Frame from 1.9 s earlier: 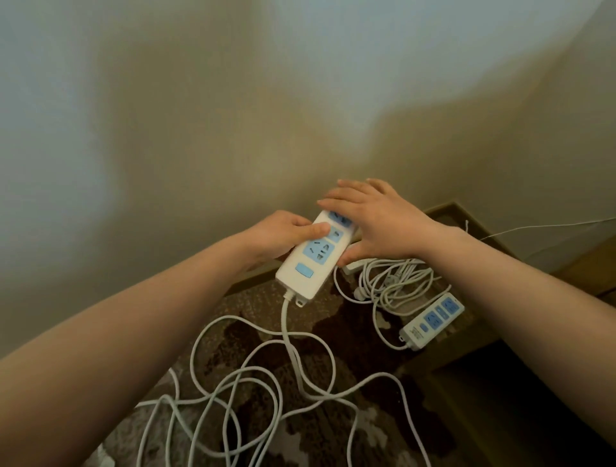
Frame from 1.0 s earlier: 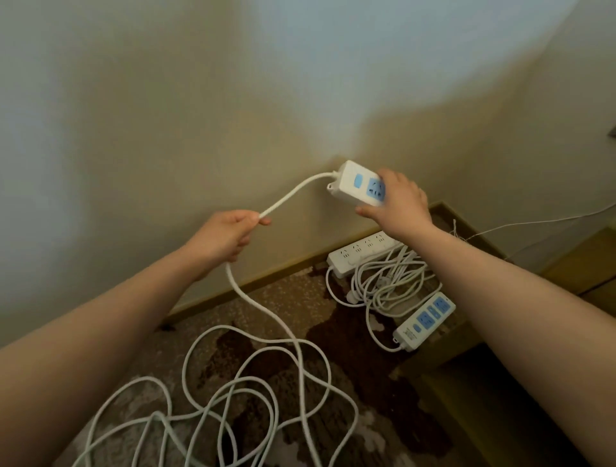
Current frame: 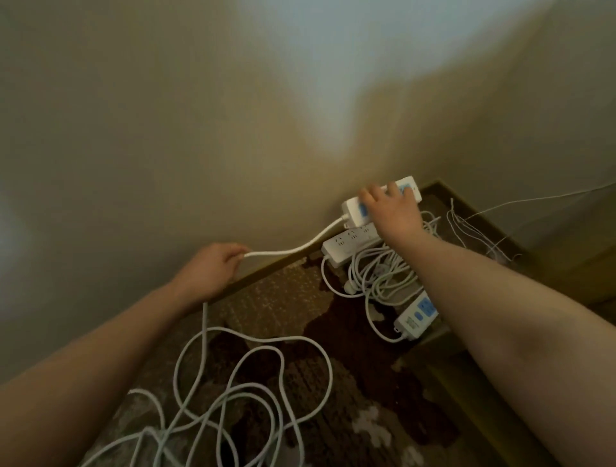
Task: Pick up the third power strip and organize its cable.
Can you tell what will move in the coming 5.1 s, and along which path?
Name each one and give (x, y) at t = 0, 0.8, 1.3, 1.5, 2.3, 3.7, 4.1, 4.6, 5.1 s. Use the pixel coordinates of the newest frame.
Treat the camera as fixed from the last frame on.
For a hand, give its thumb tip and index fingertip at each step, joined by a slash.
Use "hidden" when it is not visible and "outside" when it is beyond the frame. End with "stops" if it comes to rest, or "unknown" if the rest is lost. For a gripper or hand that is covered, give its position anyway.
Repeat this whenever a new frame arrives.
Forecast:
white power strip with blue sockets: (382, 200) (364, 220) (363, 220) (361, 237) stops
long white power strip cable: (204, 342) (234, 336) (248, 345) (248, 343) (221, 266) (244, 239) (297, 251) (295, 265) (287, 268)
left hand: (244, 252)/(257, 255) (263, 250)/(266, 265) (259, 264)/(268, 264) (263, 261)/(269, 261) (161, 297)/(168, 310) (237, 260)/(249, 273) (291, 265)/(298, 282) (238, 275)/(246, 284) (260, 237)/(274, 253)
right hand: (382, 218)/(364, 187) (339, 244)/(346, 227) (345, 229)/(346, 224) (298, 243)/(291, 238) (279, 245)/(285, 254) (302, 195)/(271, 200) (310, 206)/(289, 215) (343, 186)/(328, 203) (306, 223)/(309, 229)

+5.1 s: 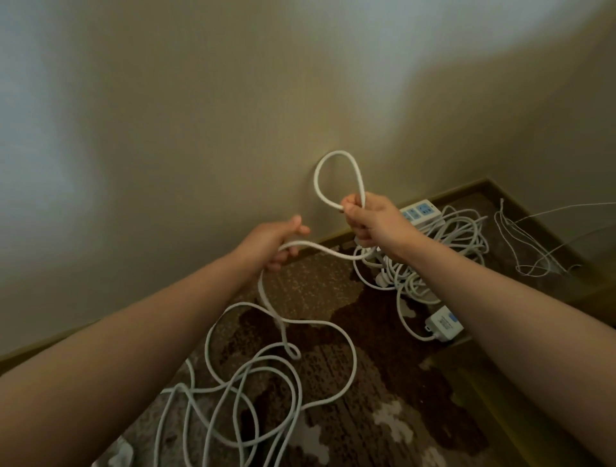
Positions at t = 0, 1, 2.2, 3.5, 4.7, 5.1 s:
long white power strip cable: (322, 248) (343, 241) (332, 292) (343, 241) (320, 223) (324, 194)
left hand: (298, 216)/(310, 233) (312, 221)/(317, 234) (269, 282)/(268, 292) (337, 241)/(323, 249) (253, 244)/(254, 258) (257, 208)/(267, 218)
right hand: (345, 206)/(347, 211) (375, 200)/(371, 209) (396, 191)/(392, 205) (348, 221)/(348, 238) (370, 216)/(377, 231) (358, 231)/(369, 240)

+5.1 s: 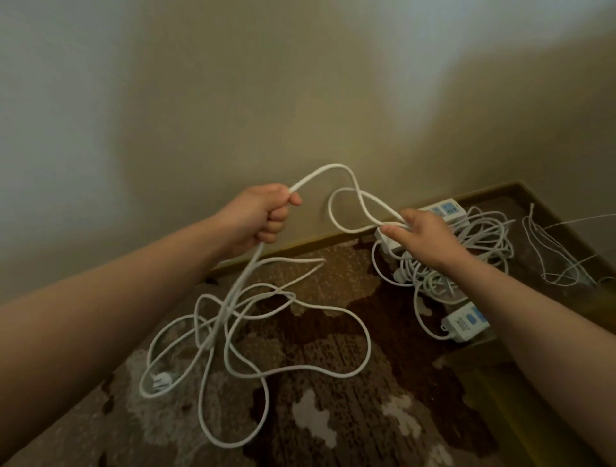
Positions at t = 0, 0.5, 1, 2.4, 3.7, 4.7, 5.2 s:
long white power strip cable: (351, 183) (379, 156) (342, 241) (380, 220) (406, 224) (409, 222) (400, 229)
left hand: (286, 192)/(295, 202) (284, 139)/(299, 149) (337, 256)/(350, 263) (388, 174)/(373, 194) (400, 324)/(402, 335) (296, 220)/(284, 233) (373, 274)/(359, 278)
right hand: (382, 223)/(392, 233) (404, 201)/(407, 220) (406, 221)/(409, 237) (374, 239)/(384, 257) (404, 226)/(404, 241) (405, 227)/(408, 235) (393, 233)/(401, 243)

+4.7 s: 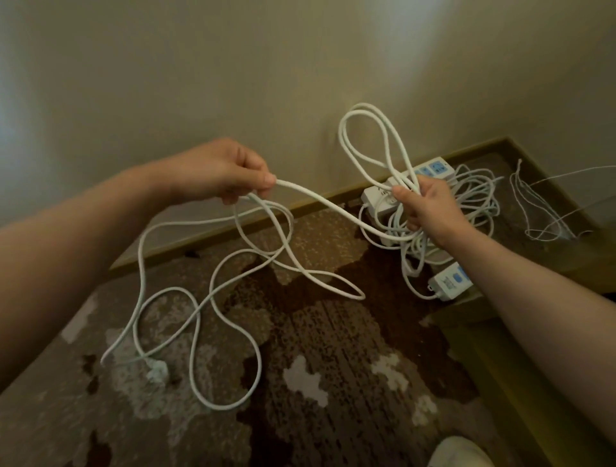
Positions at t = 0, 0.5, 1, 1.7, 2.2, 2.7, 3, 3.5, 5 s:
long white power strip cable: (399, 180) (389, 189) (385, 191) (393, 191) (388, 194) (377, 193) (371, 200) (410, 176) (391, 186)
left hand: (275, 181)/(263, 197) (361, 238)/(346, 242) (387, 227)/(378, 239) (297, 204)/(277, 210) (302, 171)/(293, 196) (298, 155)/(291, 178) (296, 162)/(299, 176) (251, 180)/(259, 194) (314, 143)/(325, 135)
right hand: (394, 187)/(397, 195) (381, 194)/(390, 204) (378, 196)/(377, 211) (390, 195)/(392, 207) (387, 188)/(392, 211) (377, 191)/(378, 220) (376, 200)/(382, 230) (416, 166)/(409, 196) (402, 181)/(374, 210)

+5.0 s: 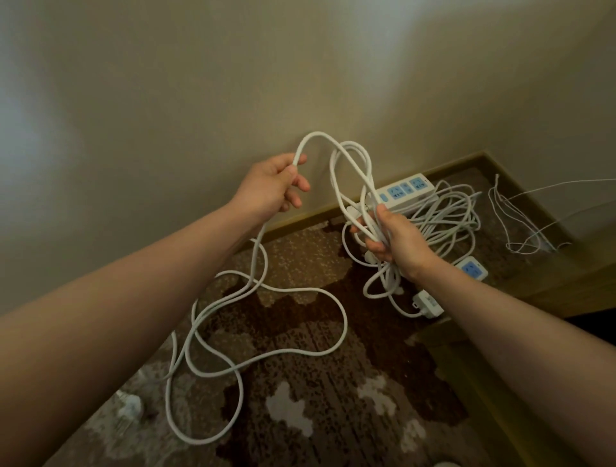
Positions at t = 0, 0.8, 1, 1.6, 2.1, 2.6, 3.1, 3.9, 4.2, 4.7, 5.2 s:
long white power strip cable: (368, 207) (368, 202) (367, 209) (361, 211) (357, 211) (365, 205) (405, 192) (377, 200) (377, 199) (359, 207) (348, 225)
left hand: (290, 166)/(301, 158) (337, 201)/(347, 210) (327, 189)/(332, 197) (345, 197)/(357, 197) (337, 210)/(340, 202) (336, 285)/(336, 300) (285, 269)/(283, 283) (260, 274)/(253, 294) (229, 272)/(222, 291) (267, 285)/(258, 294) (336, 238)/(314, 242)
right hand: (378, 202)/(353, 230) (375, 199)/(366, 225) (374, 206)/(363, 228) (364, 204)/(341, 223) (354, 206)/(348, 231) (360, 197)/(355, 221) (408, 178)/(398, 195) (369, 203)/(371, 200) (372, 201)/(374, 197) (353, 210)/(354, 219) (341, 227)/(338, 247)

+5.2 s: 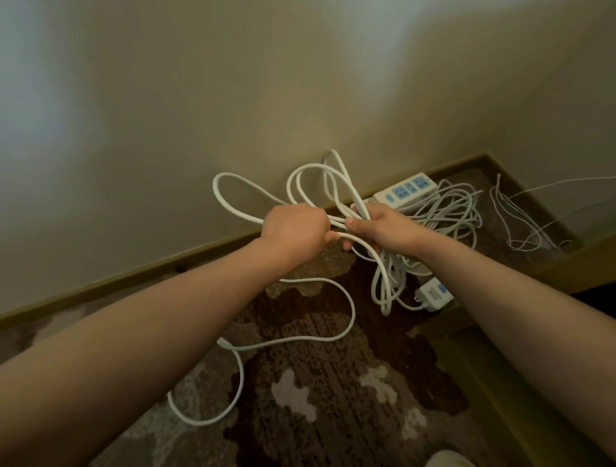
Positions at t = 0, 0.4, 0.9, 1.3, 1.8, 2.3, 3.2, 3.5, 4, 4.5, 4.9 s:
long white power strip cable: (351, 217) (355, 220) (353, 226) (349, 222) (341, 219) (347, 210) (378, 196) (370, 202) (365, 198) (360, 203) (369, 202)
left hand: (340, 229)/(319, 233) (342, 228)/(314, 225) (349, 222)/(354, 188) (337, 217)/(333, 186) (317, 233)/(314, 209) (311, 215)/(306, 181) (289, 185)/(299, 194) (314, 188)/(326, 197) (320, 188)/(326, 190) (333, 183)/(345, 181) (335, 187)/(340, 193)
right hand: (345, 218)/(342, 237) (343, 239)/(349, 237) (349, 247)/(356, 243) (339, 240)/(354, 241) (342, 234)/(355, 238) (347, 221)/(350, 215) (372, 199)/(371, 208) (361, 209)/(366, 212) (358, 199)/(366, 205) (343, 210)/(348, 198) (354, 206)/(356, 202)

